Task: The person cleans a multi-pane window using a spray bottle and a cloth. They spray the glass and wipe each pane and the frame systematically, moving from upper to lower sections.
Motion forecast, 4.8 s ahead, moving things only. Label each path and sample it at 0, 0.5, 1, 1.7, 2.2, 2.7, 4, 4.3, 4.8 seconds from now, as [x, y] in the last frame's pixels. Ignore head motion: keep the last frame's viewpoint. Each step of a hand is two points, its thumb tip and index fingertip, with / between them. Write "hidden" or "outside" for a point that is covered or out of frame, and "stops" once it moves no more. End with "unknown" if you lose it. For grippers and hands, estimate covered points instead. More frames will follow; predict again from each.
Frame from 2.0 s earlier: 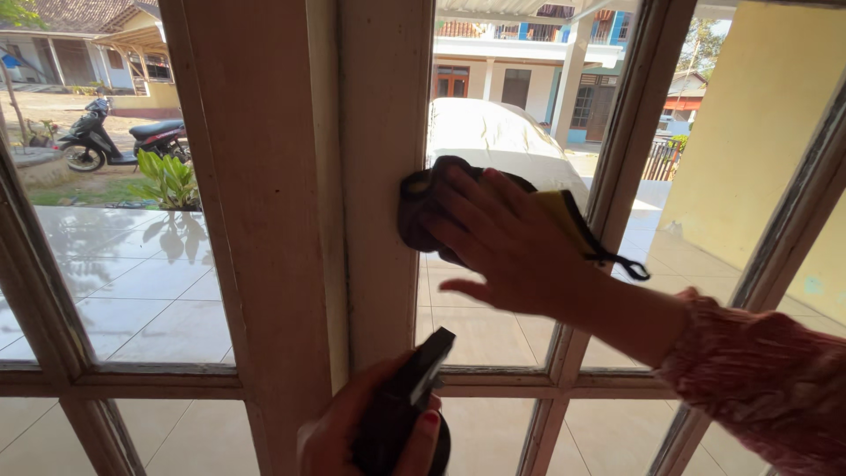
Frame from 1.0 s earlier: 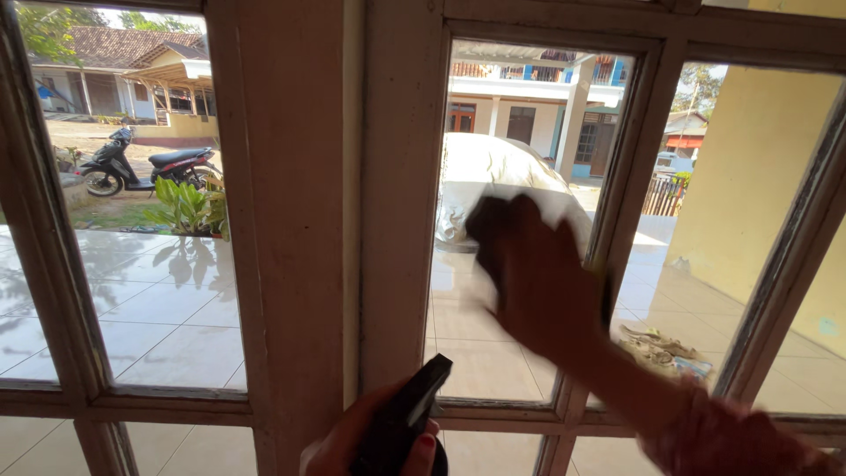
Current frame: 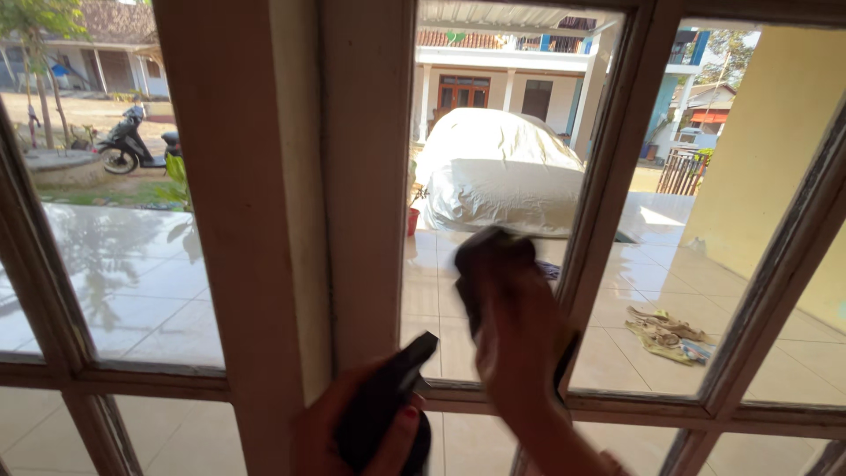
dark gray and yellow cloth: [500, 274] [458, 339] [467, 343] [482, 226] [495, 155] [555, 36] [470, 238] [472, 261] [473, 259]
black spray bottle: [386, 413] [384, 403] [388, 404] [380, 413] [387, 388] [397, 382] [434, 427] outside outside
left hand: [406, 407]/[398, 354] [407, 397]/[395, 346] [408, 403]/[398, 352] [397, 413]/[387, 355] [398, 386]/[403, 357] [402, 387]/[409, 357] [458, 432]/[444, 376] outside/[474, 433] outside
right hand: [488, 314]/[483, 270] [433, 357]/[422, 342] [461, 342]/[457, 336] [463, 242]/[449, 214] [481, 179]/[470, 139] [526, 66]/[544, 15] [466, 259]/[447, 235] [493, 281]/[468, 254] [502, 283]/[472, 259]

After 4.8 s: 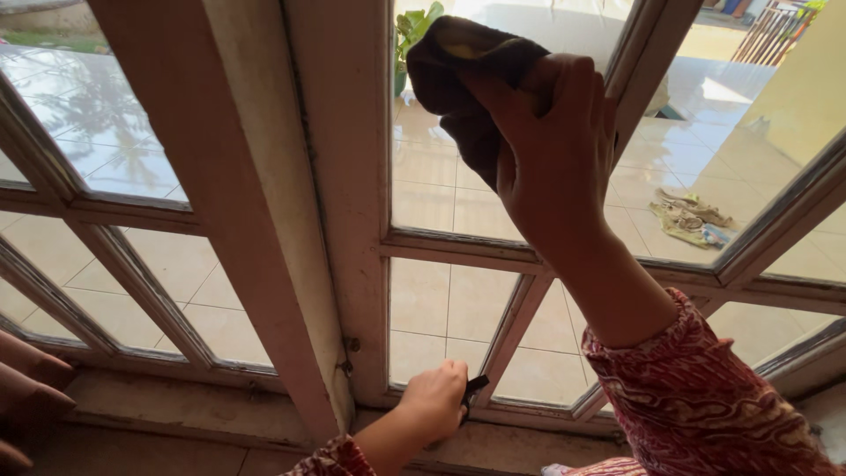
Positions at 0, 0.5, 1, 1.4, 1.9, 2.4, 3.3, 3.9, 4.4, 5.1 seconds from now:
dark gray and yellow cloth: [476, 90] [467, 102] [462, 92] [504, 33] outside outside outside [580, 78] outside outside
black spray bottle: [467, 397] [470, 417] hidden hidden hidden hidden hidden hidden hidden hidden
left hand: [463, 411]/[456, 382] [461, 437]/[455, 401] [488, 228]/[432, 142] [574, 90]/outside [614, 6]/outside outside outside [586, 117]/[637, 10] [601, 57]/outside outside
right hand: [511, 127]/[473, 87] [501, 140]/[468, 98] [489, 121]/[509, 74] [574, 164]/[639, 87] [568, 182]/[624, 107] [597, 180]/[656, 107] [601, 180]/[656, 107] [600, 180]/[659, 101] [600, 177]/[656, 98] [593, 178]/[651, 101]

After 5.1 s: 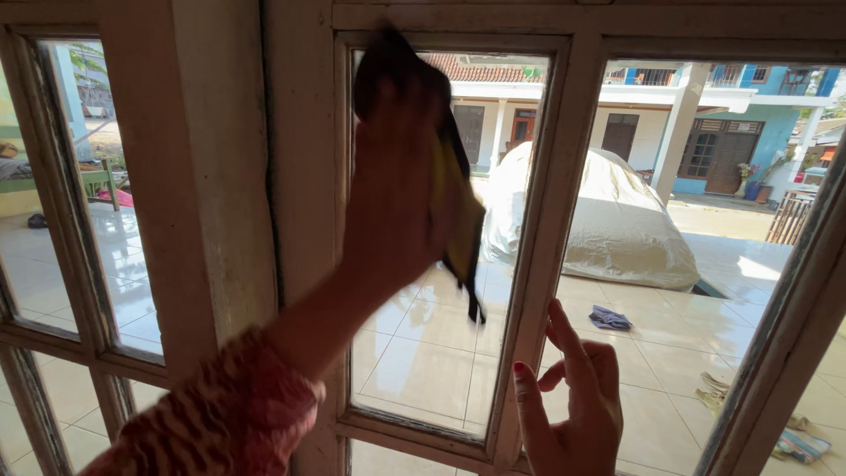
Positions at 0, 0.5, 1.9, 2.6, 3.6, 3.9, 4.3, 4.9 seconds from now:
dark gray and yellow cloth: [426, 152] [465, 266] [417, 167] [426, 164] [625, 285] [612, 298] [473, 291] [358, 195]
left hand: [465, 189]/[438, 114] [495, 292]/[494, 244] [245, 200]/[142, 165] [221, 172]/[100, 131] [559, 410]/[557, 296] [438, 283]/[457, 239] [325, 218]/[332, 183] [308, 188]/[301, 129]
right hand: [520, 369]/[558, 309] [522, 371]/[549, 310] [421, 212]/[401, 160] [428, 208]/[428, 183] [624, 306]/[621, 284] [617, 329]/[614, 299] [504, 343]/[478, 322] [382, 244]/[368, 217]

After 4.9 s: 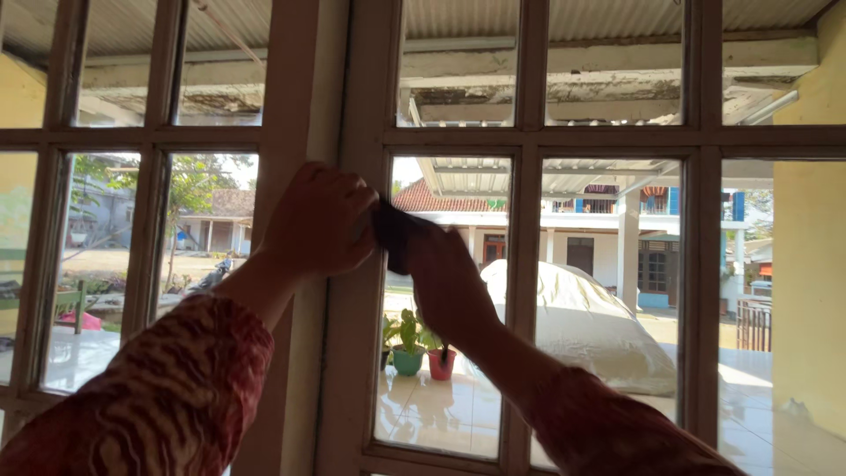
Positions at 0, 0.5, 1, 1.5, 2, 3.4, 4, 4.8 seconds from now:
dark gray and yellow cloth: [403, 241] [432, 218] [442, 173] [413, 203] [427, 191] [512, 227] [516, 227] [442, 189]
left hand: [372, 232]/[371, 194] [369, 235]/[353, 222] [370, 231]/[347, 229] [373, 232]/[350, 226] [436, 228]/[421, 182] [512, 268]/[507, 231] [520, 273]/[511, 234] [478, 224]/[463, 189]
right hand: [419, 278]/[410, 255] [438, 245]/[443, 242] [450, 209]/[434, 174] [399, 261]/[396, 210] [406, 233]/[424, 176] [566, 156]/[591, 115] stops

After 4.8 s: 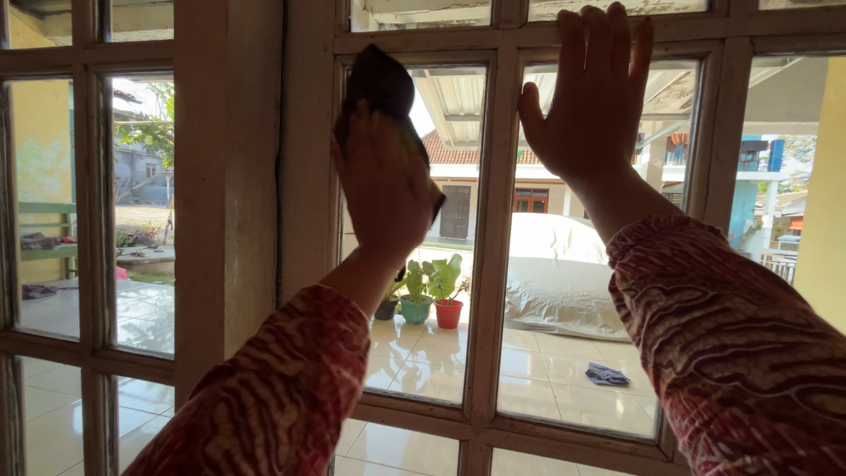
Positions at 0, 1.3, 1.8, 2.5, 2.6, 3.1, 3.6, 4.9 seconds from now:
dark gray and yellow cloth: [381, 119] [420, 120] [409, 113] [469, 114] [471, 167] [411, 203] [380, 171] [467, 174]
left hand: [424, 162]/[407, 120] [436, 165]/[421, 119] [435, 160]/[420, 112] [475, 169]/[472, 116] [473, 228]/[473, 175] [433, 249]/[411, 196] [407, 212]/[378, 163] [465, 221]/[468, 180]

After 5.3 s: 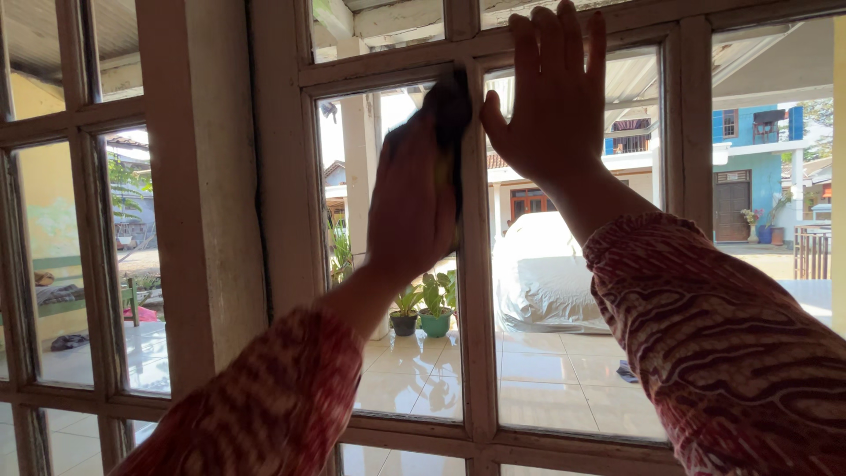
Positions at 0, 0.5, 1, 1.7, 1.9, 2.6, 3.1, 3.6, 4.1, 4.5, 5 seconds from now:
dark gray and yellow cloth: [436, 135] [443, 158] [434, 136] [394, 265] [385, 233] [355, 194] [364, 203] [325, 268] [346, 239] [342, 246] [356, 286]
left hand: [442, 180]/[428, 124] [454, 206]/[430, 149] [453, 191]/[432, 139] [331, 193]/[318, 189] [256, 191]/[255, 164] [249, 185]/[241, 172] [247, 180]/[240, 183] [244, 187]/[237, 148] [255, 220]/[231, 172] [257, 216]/[230, 170] [269, 218]/[233, 185]
right hand: [497, 92]/[525, 23] [497, 94]/[525, 27] [496, 96]/[519, 28] [394, 252]/[410, 186] [382, 201]/[395, 138] [346, 170]/[332, 128] [351, 165]/[351, 107] [307, 261]/[293, 191] [341, 239]/[318, 232] [348, 263]/[332, 261] [339, 295]/[333, 294]

